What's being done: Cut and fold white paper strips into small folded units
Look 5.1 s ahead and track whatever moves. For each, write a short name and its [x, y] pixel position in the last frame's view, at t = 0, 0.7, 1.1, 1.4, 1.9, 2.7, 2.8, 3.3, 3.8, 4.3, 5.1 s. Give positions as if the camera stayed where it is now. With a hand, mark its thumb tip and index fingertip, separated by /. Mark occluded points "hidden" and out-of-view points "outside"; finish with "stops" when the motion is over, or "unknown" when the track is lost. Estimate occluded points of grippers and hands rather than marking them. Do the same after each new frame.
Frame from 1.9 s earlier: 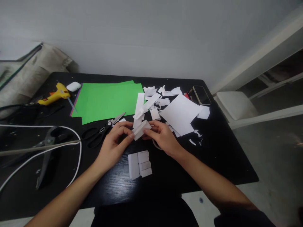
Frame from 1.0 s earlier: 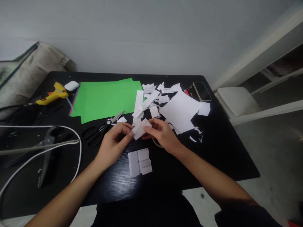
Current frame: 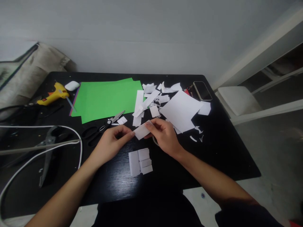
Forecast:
folded white paper strip: [143, 131] [145, 134] [141, 136] [140, 137] [142, 138] [149, 133] [151, 131] [153, 129] [146, 139] [138, 132] [134, 138]
left hand: [135, 132]/[131, 138] [139, 135]/[136, 140] [138, 135]/[136, 137] [137, 135]/[135, 139] [137, 136]/[136, 137] [106, 127]/[102, 125] [103, 128]/[99, 126] [98, 132]/[94, 129] [137, 133]/[136, 132] [133, 129]/[130, 131] [139, 136]/[138, 137]
right hand: [146, 120]/[146, 127] [138, 133]/[141, 134] [138, 133]/[139, 136] [140, 134]/[138, 137] [139, 136]/[140, 136] [144, 128]/[145, 128] [146, 126]/[147, 127] [149, 123]/[150, 124] [140, 137]/[141, 134] [144, 132]/[147, 126] [140, 138]/[141, 134]

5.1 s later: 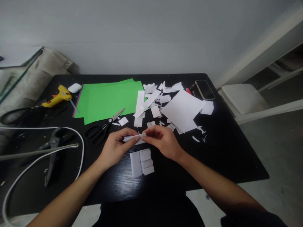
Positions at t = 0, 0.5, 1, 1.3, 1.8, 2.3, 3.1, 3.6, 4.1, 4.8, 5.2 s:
folded white paper strip: [135, 138] [138, 133] [137, 133] [138, 132] [140, 131] [140, 131] [138, 134] [138, 131] [137, 132] [148, 123] [147, 125]
narrow white tape backing strip: hidden hidden hidden hidden hidden hidden hidden hidden hidden [113, 122] [127, 134]
left hand: [140, 137]/[139, 137] [136, 134]/[137, 132] [137, 135]/[139, 133] [137, 135]/[139, 134] [137, 136]/[140, 133] [137, 135]/[139, 133] [137, 135]/[138, 133] [138, 136]/[139, 134] [137, 135]/[139, 135] [110, 123]/[108, 124] [123, 133]/[123, 134]
right hand: [141, 138]/[142, 134] [142, 134]/[144, 132] [140, 135]/[142, 136] [142, 135]/[141, 136] [143, 135]/[141, 135] [142, 135]/[141, 135] [142, 135]/[142, 134] [141, 136]/[140, 136] [141, 136]/[141, 135] [157, 121]/[158, 123] [157, 122]/[159, 123]

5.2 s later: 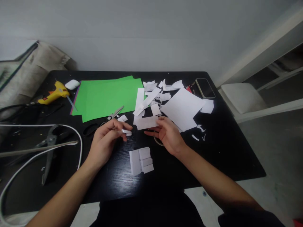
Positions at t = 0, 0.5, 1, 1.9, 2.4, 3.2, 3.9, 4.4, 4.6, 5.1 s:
folded white paper strip: [147, 123] [148, 126] [149, 128] [149, 130] [148, 131] [149, 130] [146, 131] [145, 127] [144, 126] [140, 125]
narrow white tape backing strip: [127, 132] [134, 135] [131, 128] [132, 130] [135, 132] [120, 120] hidden hidden hidden hidden
left hand: [123, 131]/[122, 133] [130, 133]/[129, 136] [128, 129]/[127, 131] [131, 131]/[129, 134] [133, 135]/[132, 137] [123, 121]/[120, 125] [140, 135]/[139, 138] [139, 134]/[138, 139] [139, 134]/[138, 138] [139, 138]/[138, 141]
right hand: [157, 120]/[159, 121] [150, 126]/[152, 118] [145, 129]/[149, 124] [143, 131]/[147, 125] [142, 133]/[146, 128] [144, 132]/[148, 125] [142, 132]/[146, 126] [146, 128]/[155, 117] [147, 132]/[146, 131] [144, 134]/[140, 135]

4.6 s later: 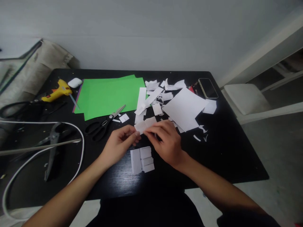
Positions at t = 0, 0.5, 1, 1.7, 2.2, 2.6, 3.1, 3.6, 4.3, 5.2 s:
folded white paper strip: [145, 125] [141, 125] [139, 126] [139, 126] [138, 122] [140, 123] [143, 131] [142, 144] [142, 154] [127, 151]
left hand: [140, 133]/[139, 137] [140, 137]/[139, 140] [139, 137]/[137, 141] [140, 137]/[138, 140] [135, 132]/[132, 137] [136, 134]/[133, 138] [137, 140]/[138, 140] [139, 131]/[141, 137] [143, 144]/[146, 145] [129, 140]/[133, 141]
right hand: [148, 131]/[147, 130] [145, 134]/[141, 134] [145, 134]/[142, 134] [145, 134]/[142, 134] [170, 112]/[168, 113] [158, 116]/[156, 118] [152, 125]/[152, 123] [148, 133]/[148, 131] [147, 139]/[148, 137] [144, 148]/[144, 137]

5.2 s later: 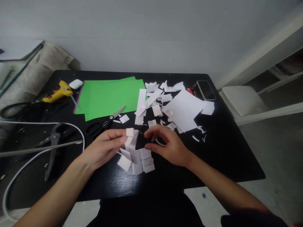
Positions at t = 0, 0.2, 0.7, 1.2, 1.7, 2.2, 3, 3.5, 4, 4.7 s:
folded white paper strip: [128, 150] [117, 154] [131, 161] [135, 161] stops
left hand: [130, 139]/[133, 140] [120, 147]/[121, 149] [131, 154]/[129, 160] [136, 155]/[130, 160] [136, 155]/[130, 161] [135, 155]/[128, 161] [132, 154]/[125, 160] [131, 155]/[125, 161] [132, 155]/[128, 160] [133, 154]/[129, 160]
right hand: [144, 148]/[145, 137] [143, 171]/[138, 166] [141, 172]/[136, 163] [144, 172]/[139, 164] [148, 167]/[143, 167] [148, 167]/[142, 166] [148, 167]/[141, 163] stops

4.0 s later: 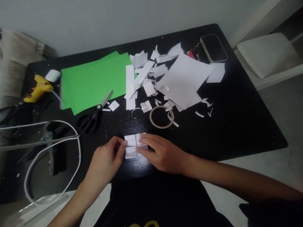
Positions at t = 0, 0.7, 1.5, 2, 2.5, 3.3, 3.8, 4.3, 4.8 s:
folded white paper strip: [131, 146] [131, 146] [133, 147] [131, 146] [121, 129] [117, 124] [119, 124] [118, 127] [119, 129]
folded white paper unit with tabs: [141, 144] [141, 144] [141, 144] [142, 144] [137, 137] [137, 132] [137, 132] [137, 135] [138, 133]
left hand: [127, 142]/[125, 147] [128, 142]/[126, 148] [125, 161]/[133, 146] [129, 157]/[133, 142] [126, 132]/[127, 127] [119, 130]/[105, 120] [119, 128]/[110, 119] [122, 131]/[112, 125] [124, 132]/[123, 128]
right hand: [145, 152]/[137, 149] [145, 152]/[137, 149] [141, 152]/[139, 148] [141, 156]/[139, 149] [133, 135]/[134, 133] [128, 131]/[126, 128] [129, 130]/[129, 129] [127, 133]/[128, 132] [129, 134]/[127, 133]

